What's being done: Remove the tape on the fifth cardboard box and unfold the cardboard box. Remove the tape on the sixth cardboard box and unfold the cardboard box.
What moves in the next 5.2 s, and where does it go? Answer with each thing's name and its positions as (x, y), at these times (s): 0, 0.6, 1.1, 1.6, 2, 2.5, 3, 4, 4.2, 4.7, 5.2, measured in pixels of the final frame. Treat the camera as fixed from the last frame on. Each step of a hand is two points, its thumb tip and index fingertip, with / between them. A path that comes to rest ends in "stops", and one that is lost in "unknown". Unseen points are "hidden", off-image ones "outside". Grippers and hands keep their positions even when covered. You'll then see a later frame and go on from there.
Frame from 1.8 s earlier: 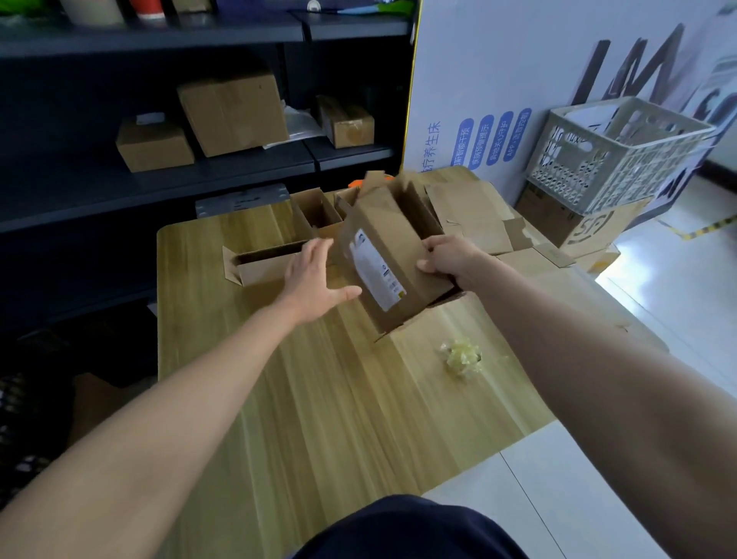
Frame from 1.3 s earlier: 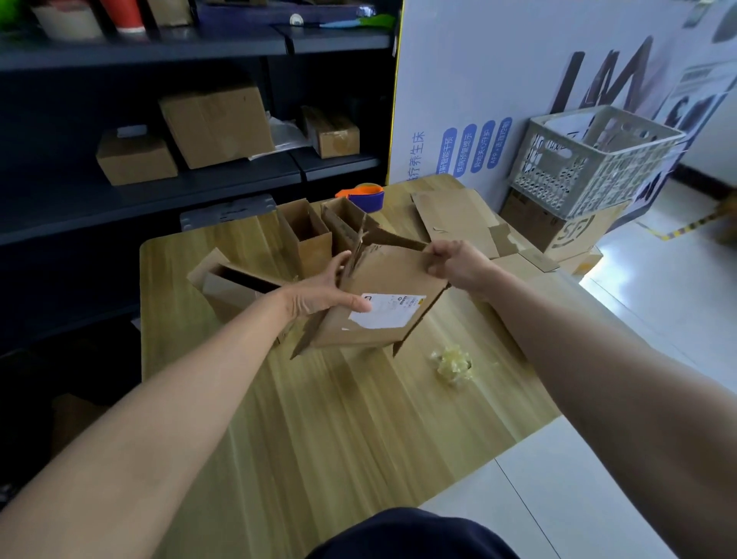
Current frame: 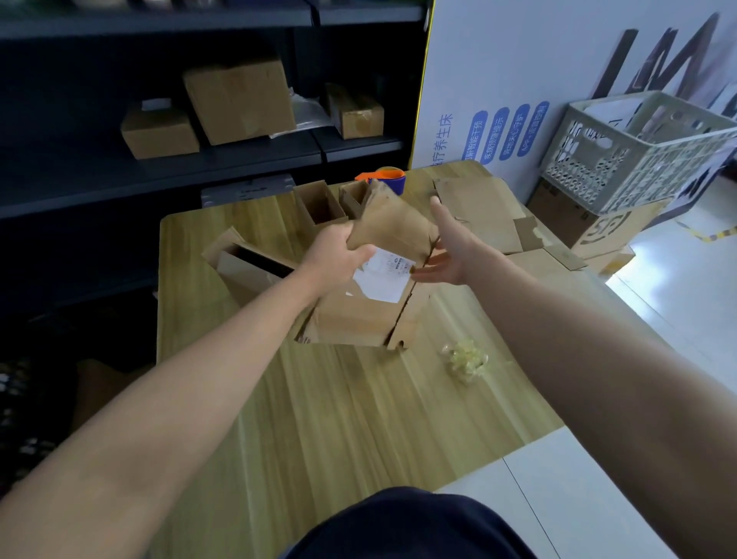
cardboard box with white shipping label: (371, 277) (436, 261) (489, 214) (483, 181) (478, 217) (478, 222) (485, 209) stops
small brown cardboard box: (354, 198) (354, 198) (354, 198) (354, 198) (354, 198) (354, 198) (354, 198) (399, 247) (386, 286) (374, 333) (375, 338)
left hand: (373, 246)/(378, 242) (430, 273)/(425, 269) (452, 233)/(420, 228) (471, 194)/(446, 195) (464, 229)/(445, 228) (466, 242)/(445, 235) (435, 201)/(433, 185) (395, 253)/(372, 205) (377, 279)/(366, 252) (346, 330)/(340, 311) (351, 326)/(345, 318)
right hand: (424, 198)/(424, 230) (484, 269)/(475, 259) (556, 218)/(544, 206) (560, 180)/(548, 182) (523, 224)/(527, 226) (525, 227)/(525, 225) (457, 191)/(452, 174) (417, 194)/(415, 198) (408, 238)/(410, 244) (374, 305)/(393, 276) (376, 317)/(381, 287)

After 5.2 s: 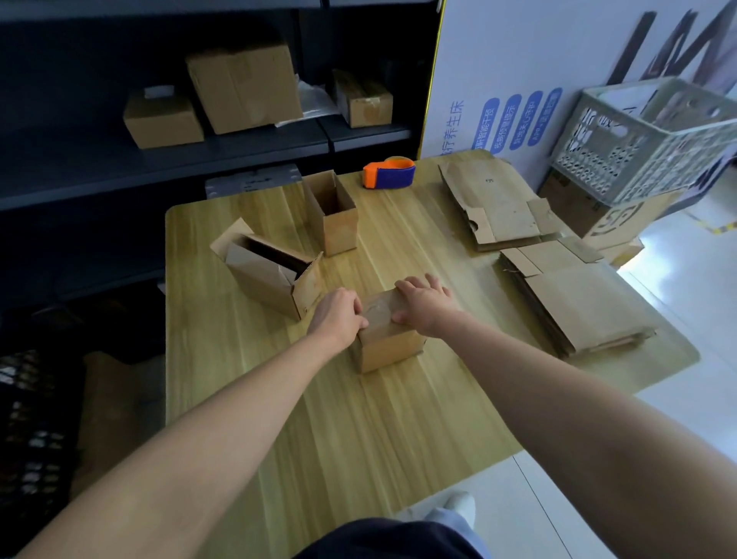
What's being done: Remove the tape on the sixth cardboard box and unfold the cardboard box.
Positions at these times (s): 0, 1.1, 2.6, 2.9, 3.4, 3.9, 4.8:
left hand: (364, 320)/(358, 311) (355, 314)/(350, 320) (384, 307)/(386, 297) (388, 310)/(385, 298) (362, 291)/(360, 310) (388, 355)/(393, 317) (381, 302)/(382, 298)
right hand: (390, 311)/(394, 280) (391, 313)/(396, 285) (409, 301)/(394, 286) (409, 302)/(395, 287) (409, 285)/(415, 287) (418, 312)/(416, 310) (403, 337)/(401, 282)

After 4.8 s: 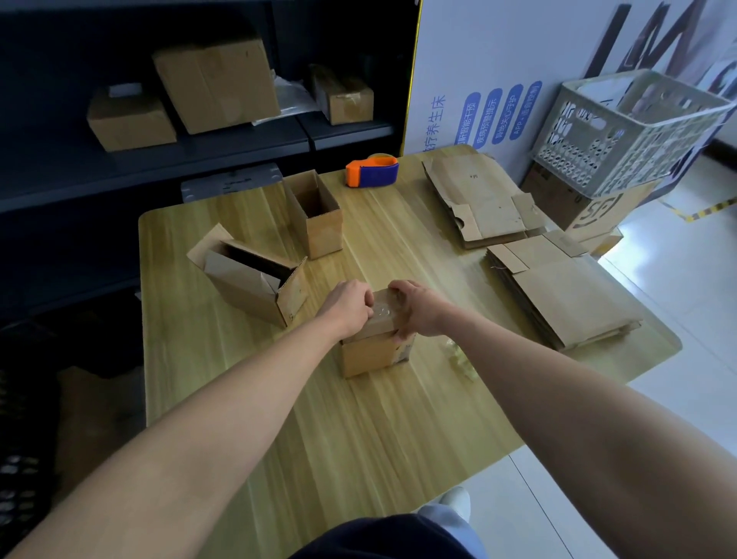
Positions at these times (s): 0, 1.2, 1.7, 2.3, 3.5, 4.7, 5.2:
small brown cardboard box: (377, 337) (370, 338) (368, 338) (368, 339) (364, 325) (363, 336) (362, 337)
strip of clear packing tape: hidden hidden hidden hidden (349, 306) (345, 320) (340, 312)
left hand: (370, 307)/(370, 303) (388, 294)/(390, 299) (383, 299)/(385, 301) (381, 304)/(384, 307) (357, 300)/(332, 310) (343, 298)/(342, 303) (332, 310)/(339, 306)
right hand: (394, 342)/(389, 285) (390, 343)/(387, 286) (387, 344)/(383, 289) (388, 344)/(383, 291) (396, 335)/(393, 273) (372, 353)/(366, 289) (367, 354)/(358, 295)

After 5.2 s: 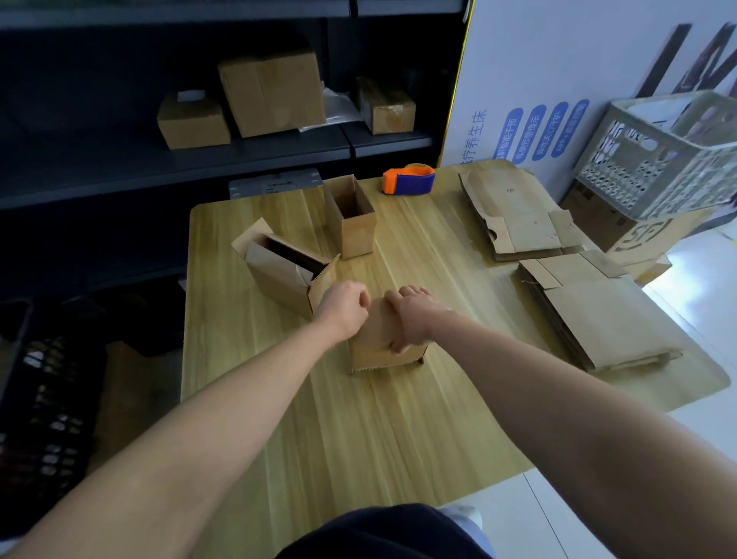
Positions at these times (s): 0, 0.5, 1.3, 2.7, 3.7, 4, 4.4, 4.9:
small brown cardboard box: (386, 335) (437, 293) (557, 236) (463, 272) (386, 340) (385, 334) (389, 328) (400, 324)
strip of clear packing tape: (367, 309) (404, 283) (508, 366) hidden hidden hidden hidden hidden
left hand: (360, 306)/(366, 302) (400, 277)/(395, 269) (500, 362)/(509, 332) (434, 243)/(426, 250) (374, 322)/(342, 311) (361, 308)/(347, 313) (342, 303)/(344, 311) (357, 280)/(354, 287)
right hand: (390, 352)/(386, 295) (448, 318)/(445, 260) (566, 269)/(589, 219) (469, 299)/(483, 250) (391, 302)/(418, 299) (383, 310)/(419, 291) (386, 314)/(416, 292) (444, 305)/(421, 302)

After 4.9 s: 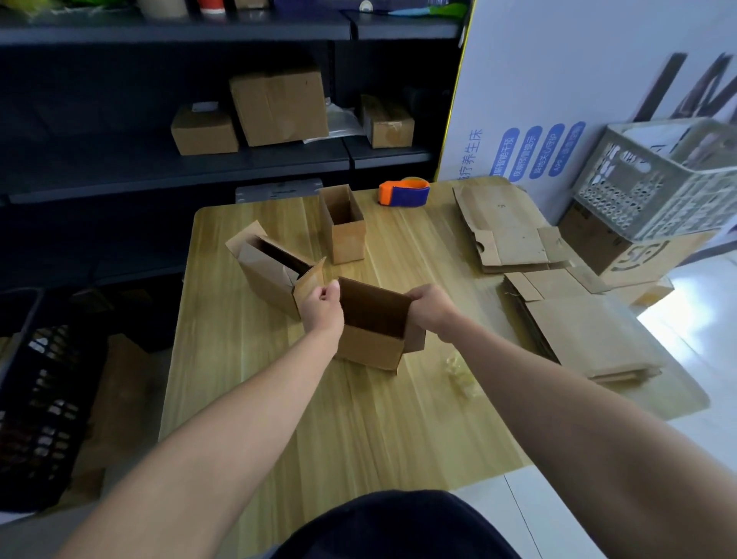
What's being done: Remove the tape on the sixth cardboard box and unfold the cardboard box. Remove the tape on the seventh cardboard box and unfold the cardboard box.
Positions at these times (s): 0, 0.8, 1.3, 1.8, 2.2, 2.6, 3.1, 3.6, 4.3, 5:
small brown cardboard box: (374, 324) (383, 286) (403, 300) (429, 269) (423, 281) stops
narrow cardboard box with end flaps: (276, 271) (276, 271) (276, 271) (276, 271) (276, 271) (276, 271) (276, 271) (286, 274) (336, 326) (335, 333)
left hand: (335, 280)/(334, 287) (357, 308)/(342, 294) (374, 292)/(364, 289) (396, 288)/(397, 275) (401, 307)/(403, 295) (391, 280)/(402, 267) (286, 255)/(301, 247) (254, 294)/(268, 283) (313, 328)/(314, 297) (313, 303)/(316, 308)
right hand: (418, 308)/(397, 304) (423, 288)/(436, 295) (446, 262)/(459, 253) (450, 269)/(454, 267) (449, 300)/(443, 284) (442, 278)/(438, 262) (312, 286)/(296, 265) (308, 274)/(304, 272) (353, 300)/(364, 279) (345, 331)/(341, 281)

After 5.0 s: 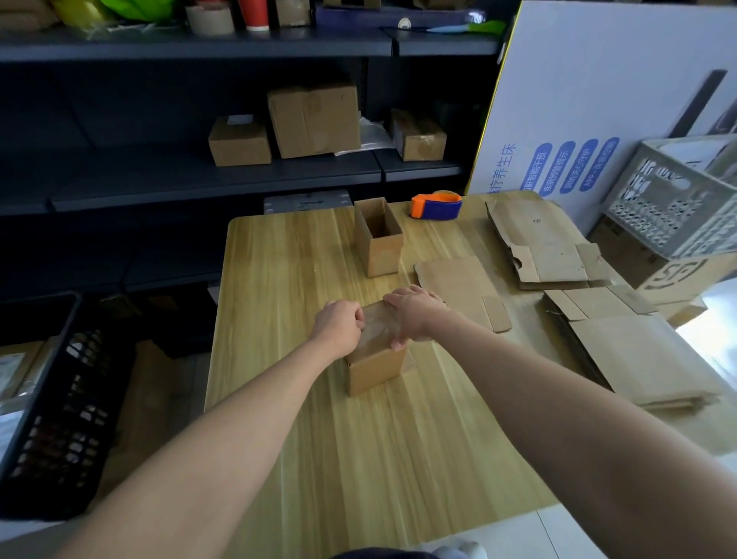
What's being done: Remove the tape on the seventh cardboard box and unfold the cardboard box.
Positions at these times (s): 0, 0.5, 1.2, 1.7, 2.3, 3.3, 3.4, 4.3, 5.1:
narrow cardboard box with end flaps: (375, 349) (376, 350) (372, 346) (371, 344) (389, 327) (368, 366) (367, 367) (373, 368) (412, 309)
strip of clear packing tape: hidden hidden (341, 333) (341, 335) (374, 304) (352, 363) (352, 358) (350, 346) (346, 287)
left hand: (358, 319)/(362, 324) (359, 319)/(363, 324) (338, 318)/(329, 312) (345, 335)/(332, 335) (360, 301)/(360, 297) (352, 346)/(367, 326) (340, 347)/(363, 336) (352, 347)/(334, 323) (311, 291)/(316, 284)
right hand: (390, 348)/(384, 296) (390, 347)/(384, 300) (387, 345)/(385, 299) (390, 345)/(381, 293) (377, 336)/(397, 273) (382, 384)/(384, 324) (382, 387)/(383, 327) (379, 388)/(384, 328) (433, 329)/(440, 269)

